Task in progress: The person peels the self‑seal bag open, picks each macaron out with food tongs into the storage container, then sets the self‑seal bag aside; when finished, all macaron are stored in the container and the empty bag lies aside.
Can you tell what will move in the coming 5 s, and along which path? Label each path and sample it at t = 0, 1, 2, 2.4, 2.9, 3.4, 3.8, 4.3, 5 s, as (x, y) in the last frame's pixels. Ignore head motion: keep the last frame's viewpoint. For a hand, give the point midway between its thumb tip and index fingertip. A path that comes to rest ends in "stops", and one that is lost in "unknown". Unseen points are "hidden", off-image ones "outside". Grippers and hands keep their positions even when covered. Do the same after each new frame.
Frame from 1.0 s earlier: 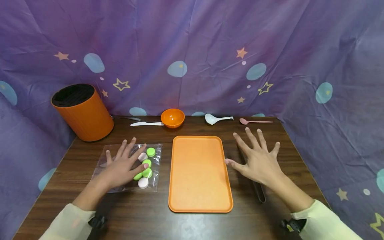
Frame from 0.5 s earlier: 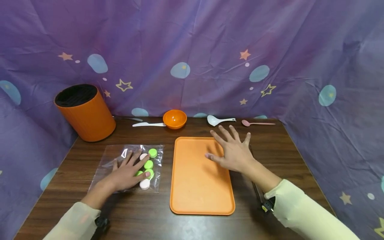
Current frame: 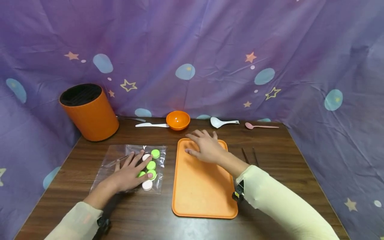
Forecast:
right hand: (191, 142) (170, 146) (177, 145) (169, 152) (173, 154) (174, 159) (168, 170) (167, 182) (180, 190)

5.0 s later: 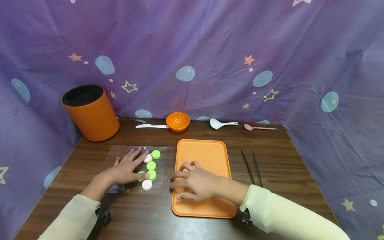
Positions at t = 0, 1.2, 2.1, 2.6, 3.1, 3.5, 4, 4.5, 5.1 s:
metal food tongs: (254, 175) (255, 177) (248, 157) (215, 158) (193, 159) (182, 158) (180, 157) (193, 157) (207, 154)
green macaron: (156, 154) (156, 154) (156, 154) (156, 154) (156, 154) (156, 154) (157, 155) (169, 153) (185, 147)
left hand: (157, 161) (146, 170) stops
right hand: (180, 190) (261, 175) (256, 161) (226, 160) (201, 159) (192, 158) (190, 158) (202, 156) (216, 155)

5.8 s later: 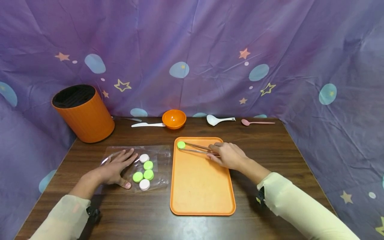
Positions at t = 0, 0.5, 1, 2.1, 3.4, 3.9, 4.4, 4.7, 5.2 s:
metal food tongs: (204, 150) (204, 148) (188, 159) (172, 163) (182, 161) (195, 153) (211, 150) stops
green macaron: (148, 165) (148, 165) (148, 165) (146, 165) (157, 161) (170, 152) (187, 145) stops
right hand: (213, 153) (213, 151) (198, 159) (186, 163) (193, 160) (205, 155) (220, 151) stops

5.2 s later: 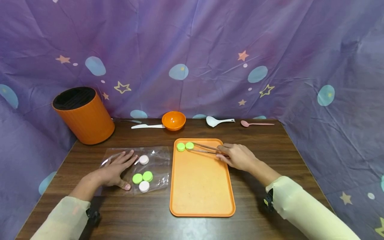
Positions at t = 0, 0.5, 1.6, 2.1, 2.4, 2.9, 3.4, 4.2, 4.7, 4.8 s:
metal food tongs: (212, 151) (212, 149) (169, 159) (167, 160) (168, 160) (177, 158) (188, 156) (214, 149) (221, 150) (221, 150)
pale pink macaron: (144, 159) (144, 159) (144, 159) (144, 159) (144, 160) (152, 158) (164, 155) (192, 144) (198, 144) (198, 144)
right hand: (221, 153) (222, 152) (181, 160) (179, 161) (180, 161) (187, 157) (199, 156) (224, 152) (229, 153) (229, 153)

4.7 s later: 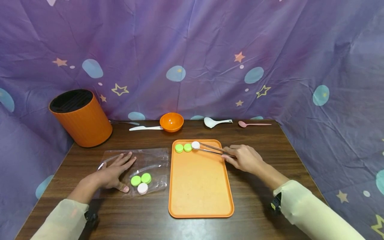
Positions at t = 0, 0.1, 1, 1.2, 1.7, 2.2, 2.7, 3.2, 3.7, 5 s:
metal food tongs: (218, 151) (219, 151) (219, 153) (219, 152) (209, 151) (190, 162) (176, 172) (186, 166) (174, 172) (200, 157)
green macaron: (146, 178) (146, 178) (146, 178) (146, 178) (146, 178) (146, 178) (146, 178) (146, 178) (146, 178) (175, 155)
right hand: (227, 153) (227, 154) (227, 155) (227, 154) (219, 154) (201, 163) (188, 172) (196, 167) (186, 172) (211, 159)

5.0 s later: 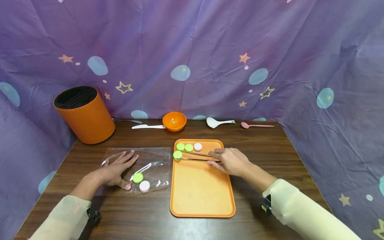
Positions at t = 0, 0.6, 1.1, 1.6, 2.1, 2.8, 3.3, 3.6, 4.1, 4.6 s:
metal food tongs: (203, 157) (205, 158) (205, 158) (196, 163) (180, 173) (171, 179) (176, 175) (183, 169) (202, 160) (214, 158)
pale pink macaron: (145, 186) (145, 186) (145, 186) (145, 186) (145, 186) (144, 186) (149, 180) (156, 173) (176, 158) (190, 154)
right hand: (213, 159) (215, 160) (215, 160) (208, 163) (191, 173) (185, 178) (189, 175) (195, 170) (214, 162) (225, 160)

